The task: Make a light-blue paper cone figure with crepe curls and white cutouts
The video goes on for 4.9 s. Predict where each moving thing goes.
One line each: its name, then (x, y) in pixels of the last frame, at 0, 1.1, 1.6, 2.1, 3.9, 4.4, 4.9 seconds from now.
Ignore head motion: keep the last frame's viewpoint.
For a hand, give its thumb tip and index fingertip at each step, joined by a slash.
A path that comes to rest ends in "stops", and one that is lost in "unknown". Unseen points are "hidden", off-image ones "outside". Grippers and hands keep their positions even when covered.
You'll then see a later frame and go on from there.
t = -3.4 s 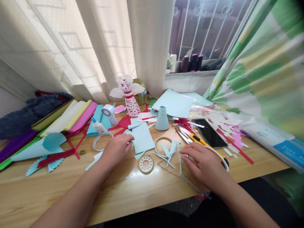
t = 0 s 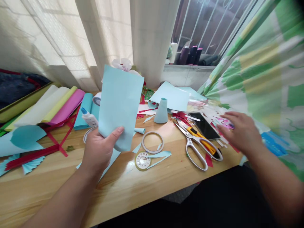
light-blue rectangular paper sheet: (120, 108) (122, 108) (121, 108) (120, 104) (125, 117) (136, 126) (175, 153)
white tape ring: (152, 142) (179, 176) (155, 151) (164, 139) (150, 141) (138, 136) (138, 136)
small clear tape roll with white core: (143, 161) (143, 161) (143, 161) hidden (153, 143) (138, 137) (138, 137)
light-blue paper offcut: (159, 156) (176, 191) hidden hidden hidden hidden hidden
white-handled scissors: (194, 142) (194, 142) (194, 142) (194, 142) (194, 142) (197, 138) (207, 134)
left hand: (123, 127)/(120, 122) (124, 128)/(121, 123) (122, 127)/(120, 124) (120, 127)/(119, 125) (128, 128)/(126, 125) (137, 136)/(134, 134) (165, 155)/(165, 156)
right hand: (214, 126)/(214, 123) (193, 190)/(193, 194) (153, 166)/(145, 162) (160, 150)/(158, 144) (159, 148)/(153, 145) (180, 148)/(174, 139) unknown

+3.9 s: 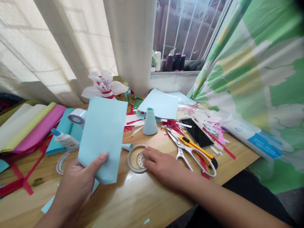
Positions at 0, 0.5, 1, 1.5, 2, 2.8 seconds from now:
light-blue rectangular paper sheet: (103, 138) (117, 147) (165, 174) (154, 181) (157, 173) (168, 172)
white tape ring: (139, 159) (124, 154) stops
small clear tape roll with white core: (142, 160) (124, 156) stops
white-handled scissors: (186, 149) (189, 149) (199, 145) stops
left hand: (107, 151)/(105, 146) (118, 160)/(115, 156) (151, 181)/(153, 179) (143, 187)/(133, 193) (130, 169)/(119, 184) (130, 173)/(123, 189)
right hand: (147, 169)/(142, 164) (172, 163)/(166, 153) unknown

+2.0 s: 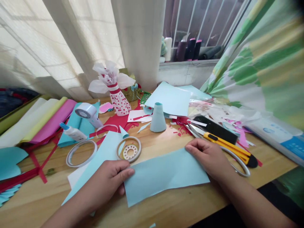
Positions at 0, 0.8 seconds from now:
light-blue rectangular paper sheet: (165, 175) (178, 175)
left hand: (136, 168)/(124, 183) (135, 172)/(128, 189)

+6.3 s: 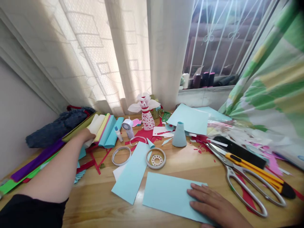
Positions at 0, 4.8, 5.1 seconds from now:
white crepe paper roll: (95, 125) (98, 145) (98, 145)
yellow crepe paper roll: (102, 127) (102, 127) (110, 128)
pink crepe paper roll: (106, 129) (94, 129) (85, 139)
left hand: (96, 127)/(92, 125) (99, 129)/(95, 126) (112, 133)/(110, 130)

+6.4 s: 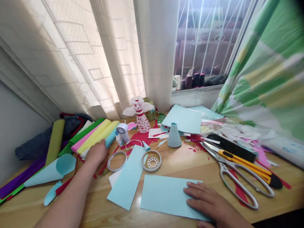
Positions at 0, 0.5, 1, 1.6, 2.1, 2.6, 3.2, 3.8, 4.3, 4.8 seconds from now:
turquoise crepe paper roll: (111, 139) (92, 135) (134, 170) (198, 223) (203, 222) (188, 199) (186, 199) (182, 191) (184, 198) outside
left hand: (106, 149)/(105, 141) (81, 137)/(82, 137) unknown
right hand: (198, 225)/(186, 204) (201, 225)/(186, 204) outside/(182, 198) (211, 195)/(196, 185) (214, 185)/(213, 189) (222, 144)/(217, 142) (237, 176)/(231, 170) (253, 166)/(248, 162) outside/(194, 215) outside

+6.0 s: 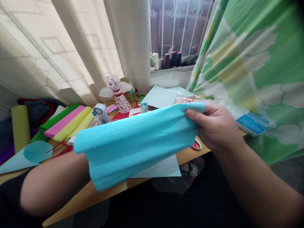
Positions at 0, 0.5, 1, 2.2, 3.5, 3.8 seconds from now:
turquoise crepe paper roll: (140, 141) (117, 143) (148, 157) (144, 149) (141, 147) (142, 147)
right hand: (187, 113)/(183, 108) (169, 112)/(173, 107) (177, 134)/(181, 138) (157, 197)/(148, 160) (169, 182)/(164, 149) (191, 144)/(186, 133)

